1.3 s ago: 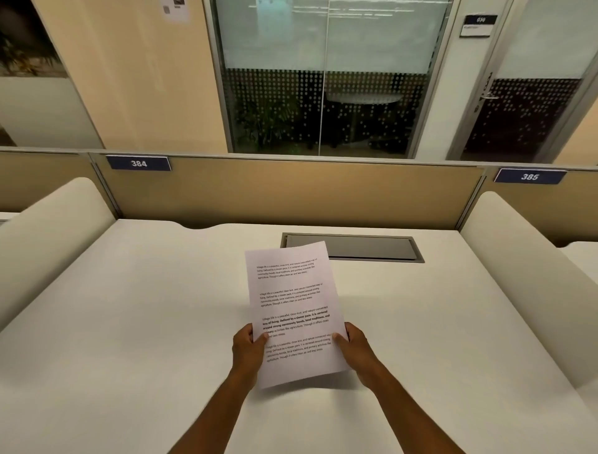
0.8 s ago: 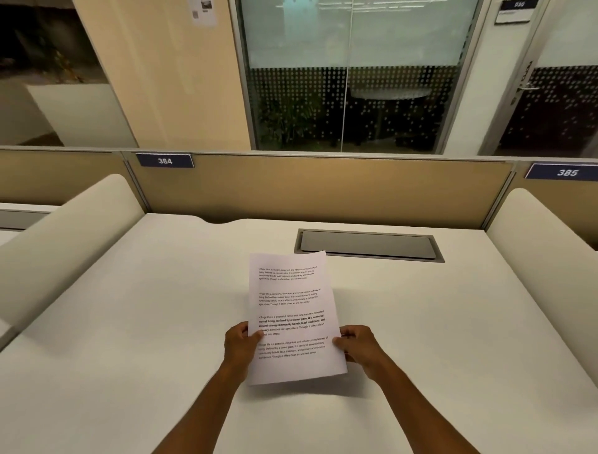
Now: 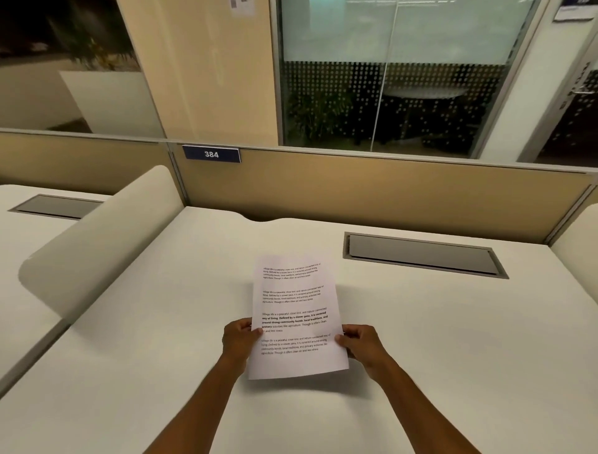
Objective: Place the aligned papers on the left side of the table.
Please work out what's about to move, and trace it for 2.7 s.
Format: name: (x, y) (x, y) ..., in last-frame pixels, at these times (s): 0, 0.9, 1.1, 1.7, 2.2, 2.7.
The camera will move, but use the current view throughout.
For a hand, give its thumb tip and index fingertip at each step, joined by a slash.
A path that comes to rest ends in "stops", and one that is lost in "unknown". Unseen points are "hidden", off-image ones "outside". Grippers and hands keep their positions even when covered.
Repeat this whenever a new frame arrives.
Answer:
stack of printed white papers: (295, 315) (194, 265) (190, 252) (189, 235) stops
left hand: (261, 335)/(264, 325) (166, 272)/(163, 263) (158, 259)/(160, 254) (153, 243)/(160, 245) (154, 238)/(161, 240) (163, 234)/(162, 232)
right hand: (337, 339)/(332, 331) (215, 282)/(226, 273) (207, 269)/(217, 262) (205, 254)/(206, 253) (206, 250)/(211, 249) (208, 240)/(223, 235)

